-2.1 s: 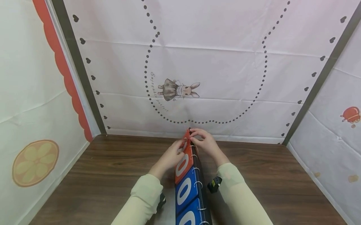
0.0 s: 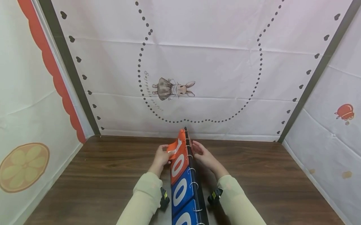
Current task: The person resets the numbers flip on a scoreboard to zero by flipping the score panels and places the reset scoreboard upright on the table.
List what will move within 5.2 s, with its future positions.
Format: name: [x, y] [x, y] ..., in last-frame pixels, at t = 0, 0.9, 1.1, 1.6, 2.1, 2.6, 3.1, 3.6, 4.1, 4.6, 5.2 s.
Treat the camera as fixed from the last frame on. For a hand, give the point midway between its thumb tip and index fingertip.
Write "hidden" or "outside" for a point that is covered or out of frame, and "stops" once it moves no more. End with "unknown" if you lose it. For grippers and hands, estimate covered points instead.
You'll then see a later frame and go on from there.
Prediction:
left hand: [164, 148] [168, 150] [168, 151] [169, 140] [176, 141] [175, 140] [176, 141] [176, 141] [176, 141] [176, 145] [172, 140]
right hand: [186, 147] [184, 149] [185, 150] [191, 147] [191, 137] [179, 136] [179, 132] [178, 131] [176, 132] [174, 132] [177, 128]

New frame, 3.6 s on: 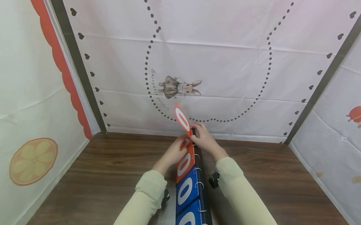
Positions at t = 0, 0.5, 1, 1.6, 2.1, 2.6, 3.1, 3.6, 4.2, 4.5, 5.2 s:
left hand: [181, 140] [182, 140] [181, 144] [177, 138] [178, 140] [183, 138] [182, 138] [184, 137] [181, 136] [180, 137] [186, 127]
right hand: [184, 130] [182, 131] [179, 130] [183, 127] [184, 126] [184, 126] [184, 126] [184, 127] [185, 127] [187, 129] outside

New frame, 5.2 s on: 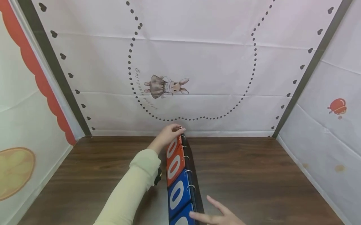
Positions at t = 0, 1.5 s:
orange and blue flip scoreboard: [180, 181] [183, 161]
left hand: [175, 127] [135, 144]
right hand: outside [223, 140]

